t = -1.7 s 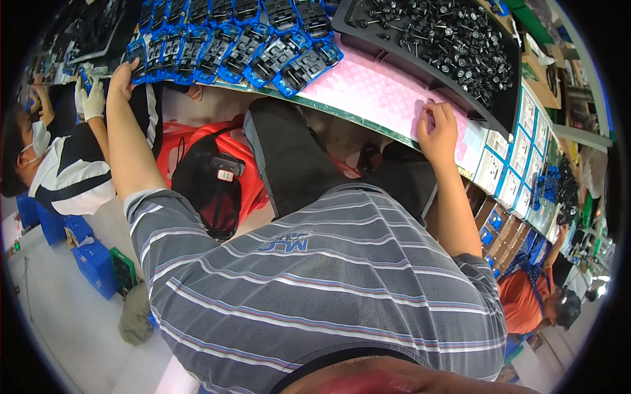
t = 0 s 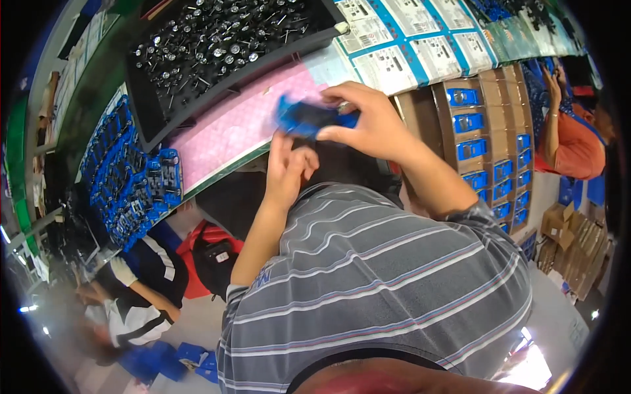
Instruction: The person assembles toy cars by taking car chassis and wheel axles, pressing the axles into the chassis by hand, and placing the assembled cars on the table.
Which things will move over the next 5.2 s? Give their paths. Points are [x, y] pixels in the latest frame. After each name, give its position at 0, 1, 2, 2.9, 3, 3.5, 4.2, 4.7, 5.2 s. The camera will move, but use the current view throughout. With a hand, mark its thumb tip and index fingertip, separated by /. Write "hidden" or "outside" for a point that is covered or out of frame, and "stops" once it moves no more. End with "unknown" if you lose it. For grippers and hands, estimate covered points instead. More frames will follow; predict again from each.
blue toy car chassis: [315, 117] [269, 162] [259, 161] [249, 158] [250, 156] [251, 156] [241, 173] [144, 252] [122, 237]
axle with black wheels: hidden hidden [279, 33] [269, 152] [271, 150] [274, 151] [261, 171] [152, 243] hidden
axle with black wheels: hidden hidden hidden hidden hidden [293, 33] [223, 175] [135, 261] hidden
left hand: [299, 148]/[296, 123] [266, 159]/[268, 142] [254, 158]/[260, 144] [247, 157]/[255, 151] [247, 156]/[255, 150] [248, 157]/[254, 149] [249, 176]/[250, 168] [140, 254]/[138, 250] [116, 234]/[119, 232]
right hand: [325, 135]/[326, 96] [294, 9]/outside [290, 46]/[297, 36] [284, 37]/[288, 22] [293, 26]/[298, 12] [282, 21]/[286, 14] [235, 144]/[231, 122] [280, 99]/[279, 95] [282, 100]/[280, 96]

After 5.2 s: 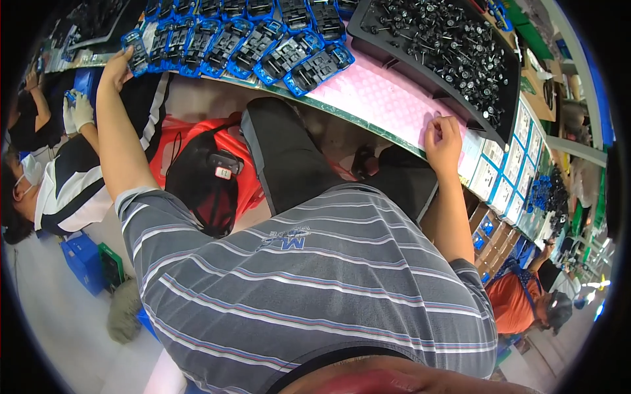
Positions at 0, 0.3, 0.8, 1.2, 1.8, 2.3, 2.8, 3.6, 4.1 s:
blue toy car chassis: hidden hidden hidden [538, 195] [513, 181] [419, 159] [415, 160] [407, 113] [427, 125]
axle with black wheels: hidden hidden hidden hidden hidden hidden hidden [501, 120] [455, 146]
left hand: [136, 43]/[138, 46] [131, 44]/[133, 46] [259, 127]/[258, 126] [291, 123]/[287, 124] [429, 173]/[433, 160] [423, 157]/[425, 140] [419, 159]/[419, 143] [416, 112]/[402, 107] [443, 162]/[446, 144]
right hand: [435, 126]/[437, 124] [432, 125]/[435, 123] [426, 145]/[430, 141] [522, 186]/[532, 189] [500, 190]/[511, 191] [493, 111]/[501, 120] [485, 105]/[487, 107] [505, 122]/[507, 124] [449, 167]/[454, 157]

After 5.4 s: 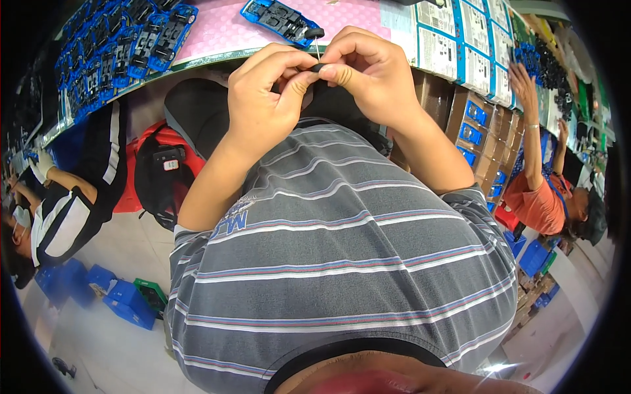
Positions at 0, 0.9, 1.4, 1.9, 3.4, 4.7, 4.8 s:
blue toy car chassis: [281, 21] [281, 21] [274, 39] [280, 42] [247, 65] [76, 107] [77, 99]
axle with black wheels: [317, 50] [307, 30] [300, 46] [303, 50] [270, 77] hidden hidden
left hand: [315, 70]/[314, 62] [277, 59]/[275, 53] [270, 44]/[269, 32] [274, 47]/[271, 30] [254, 73]/[236, 50] [73, 104]/[74, 104] [69, 99]/[62, 100]
right hand: [320, 71]/[327, 65] [299, 42]/[313, 15] [294, 63]/[307, 30] outside [306, 18]/[313, 0] [341, 11]/[352, 5] [344, 11]/[354, 6]

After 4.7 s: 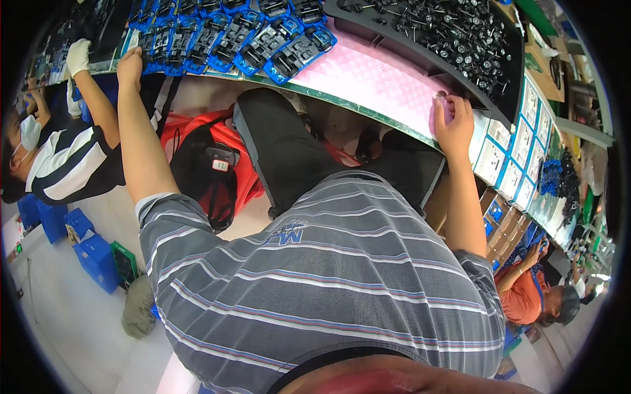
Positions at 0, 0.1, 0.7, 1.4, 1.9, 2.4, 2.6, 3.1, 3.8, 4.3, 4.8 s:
left hand: [143, 45]/[142, 44] [144, 37]/[135, 33] [91, 210]/[119, 19] outside outside outside outside unknown
right hand: [440, 102]/[449, 100] [442, 103]/[451, 101] [557, 250]/[564, 213] [560, 340]/[578, 317] [568, 323]/[585, 299] [572, 309]/[587, 286] [573, 308]/[588, 286] [572, 318]/[586, 302] [569, 309]/[583, 295] [569, 300]/[584, 286] [554, 282]/[564, 272]

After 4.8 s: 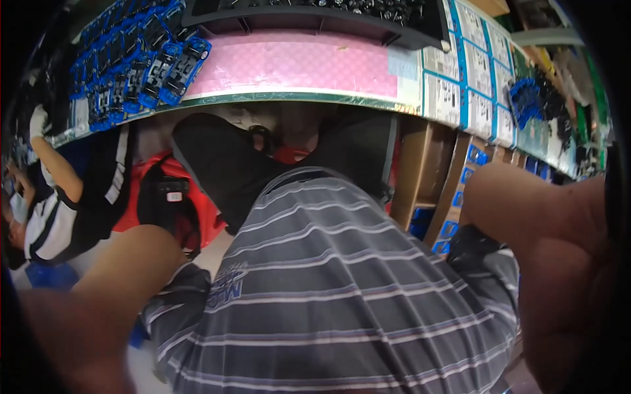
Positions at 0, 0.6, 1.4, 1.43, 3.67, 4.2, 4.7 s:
blue toy car chassis: hidden [519, 103] [390, 106] [369, 109] [290, 88] [292, 86] [277, 98]
axle with black wheels: hidden hidden hidden hidden [394, 11] [284, 85] [257, 92]
right hand: [568, 209]/[577, 190] [498, 110]/[509, 111] [412, 140]/[423, 110] [396, 148]/[406, 110] [400, 14]/[406, 12] [287, 104]/[294, 63] [310, 127]/[311, 80]

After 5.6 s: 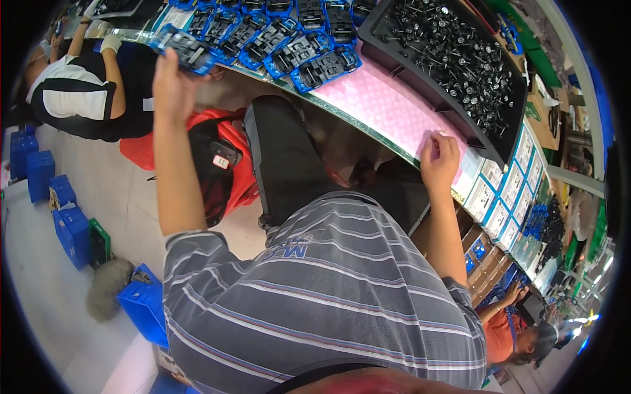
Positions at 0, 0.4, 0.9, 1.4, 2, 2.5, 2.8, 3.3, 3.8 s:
blue toy car chassis: [184, 49] [171, 36] [165, 25] hidden hidden hidden hidden hidden hidden
blue toy car chassis: hidden hidden hidden hidden [516, 208] [409, 156] [392, 161] [408, 152] [400, 158]
left hand: [171, 49]/[186, 40] [168, 29]/[171, 31] [168, 30]/[166, 29] [261, 124]/[258, 120] [391, 170]/[393, 166] [415, 158]/[419, 148] [404, 166]/[401, 157] [417, 161]/[414, 136] [405, 163]/[401, 139]
right hand: [431, 142]/[434, 137] [431, 142]/[435, 137] [426, 153]/[432, 142] [502, 203]/[509, 205] [507, 221]/[506, 226] [498, 137]/[512, 120] [502, 131]/[510, 113] [422, 181]/[443, 151] [417, 183]/[440, 150]

